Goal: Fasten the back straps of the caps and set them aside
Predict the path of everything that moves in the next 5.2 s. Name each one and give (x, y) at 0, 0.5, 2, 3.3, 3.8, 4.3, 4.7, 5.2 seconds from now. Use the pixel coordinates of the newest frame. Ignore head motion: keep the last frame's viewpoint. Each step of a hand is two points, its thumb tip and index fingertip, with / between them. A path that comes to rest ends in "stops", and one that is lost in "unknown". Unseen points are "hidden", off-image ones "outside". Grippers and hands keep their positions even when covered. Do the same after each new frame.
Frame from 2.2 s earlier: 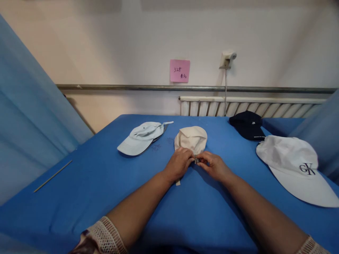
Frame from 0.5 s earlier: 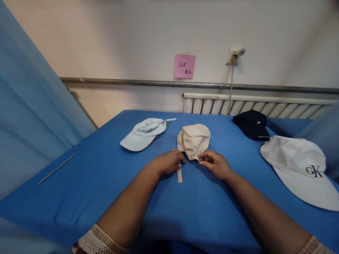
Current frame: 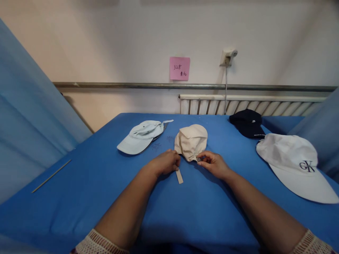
left hand: (178, 169)/(178, 168) (176, 170)/(177, 169) (192, 154)/(194, 151) (193, 155)/(191, 158) (194, 156)/(192, 159) (195, 157)/(193, 160) stops
right hand: (198, 163)/(197, 159) (202, 157)/(201, 153) (202, 156)/(202, 152) (201, 160)/(199, 155) (200, 161)/(199, 156) stops

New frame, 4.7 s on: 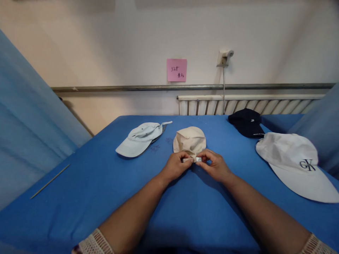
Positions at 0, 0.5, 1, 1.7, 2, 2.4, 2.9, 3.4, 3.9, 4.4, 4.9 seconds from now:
left hand: (193, 160)/(191, 163) (194, 161)/(191, 163) (194, 161)/(192, 164) (192, 161)/(192, 160) (193, 162)/(193, 159) (193, 162)/(193, 157) (198, 162)/(193, 159) (191, 155)/(187, 153) (196, 158)/(191, 156) (195, 163)/(196, 158) (195, 163)/(194, 160)
right hand: (198, 163)/(197, 158) (198, 164)/(197, 159) (197, 164)/(197, 159) (199, 163)/(195, 159) (198, 163)/(195, 159) (197, 164)/(194, 159) (197, 165)/(193, 157) (200, 159)/(199, 158) (198, 157)/(199, 156) (198, 155)/(200, 160) (198, 154)/(200, 159)

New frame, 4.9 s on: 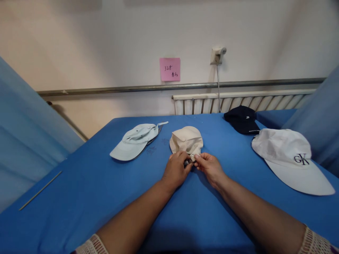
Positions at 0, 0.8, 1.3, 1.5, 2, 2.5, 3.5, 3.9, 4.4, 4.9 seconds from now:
left hand: (191, 164)/(191, 161) (192, 158)/(189, 157) (194, 160)/(189, 158) (193, 159)/(188, 158) (192, 158)/(186, 156) (192, 158)/(185, 157) (191, 164)/(191, 160) (192, 163)/(189, 159) (193, 164)/(192, 164) (193, 158)/(188, 161)
right hand: (194, 154)/(196, 160) (195, 156)/(199, 153) (194, 156)/(198, 157) (193, 156)/(197, 158) (191, 160)/(198, 155) (192, 158)/(198, 155) (196, 155)/(197, 156) (197, 154)/(198, 153) (195, 157)/(194, 154) (194, 163)/(191, 154)

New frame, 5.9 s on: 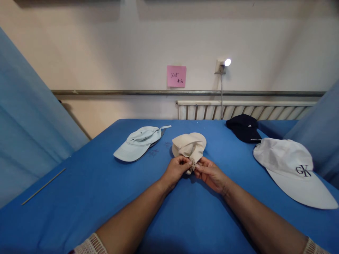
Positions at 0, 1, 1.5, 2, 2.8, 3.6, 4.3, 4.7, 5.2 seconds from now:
left hand: (195, 162)/(191, 166) (199, 168)/(194, 161) (197, 162)/(190, 162) (196, 163)/(191, 161) (193, 162)/(192, 164) (193, 159)/(189, 162) (177, 148)/(175, 158) (196, 162)/(193, 161) (195, 161)/(191, 163)
right hand: (196, 166)/(193, 160) (196, 164)/(199, 165) (197, 168)/(200, 165) (195, 161)/(202, 160) (198, 161)/(203, 162) stops

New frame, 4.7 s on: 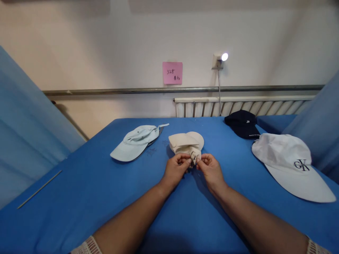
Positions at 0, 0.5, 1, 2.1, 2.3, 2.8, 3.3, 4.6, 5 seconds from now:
left hand: (193, 160)/(191, 159) (192, 159)/(189, 161) (191, 163)/(188, 165) (190, 167)/(183, 170) (190, 167)/(183, 169) (192, 161)/(190, 165) (192, 162)/(189, 164) (189, 163)/(187, 168) (190, 160)/(190, 166)
right hand: (196, 158)/(201, 158) (195, 159)/(200, 159) (195, 160)/(200, 159) (191, 165)/(196, 162) (192, 166)/(195, 161) (194, 161)/(200, 158) (195, 159)/(201, 157) (194, 163)/(197, 158) (195, 161)/(199, 157)

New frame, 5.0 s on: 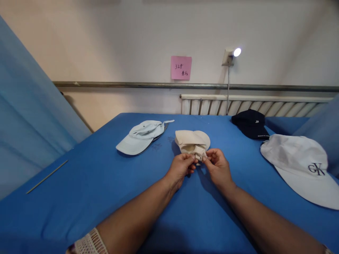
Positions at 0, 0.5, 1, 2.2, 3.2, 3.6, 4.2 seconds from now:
left hand: (197, 156)/(197, 162) (197, 157)/(195, 161) (198, 156)/(194, 161) (201, 160)/(200, 158) (200, 160)/(200, 158) (205, 167)/(204, 155) (196, 157)/(200, 150)

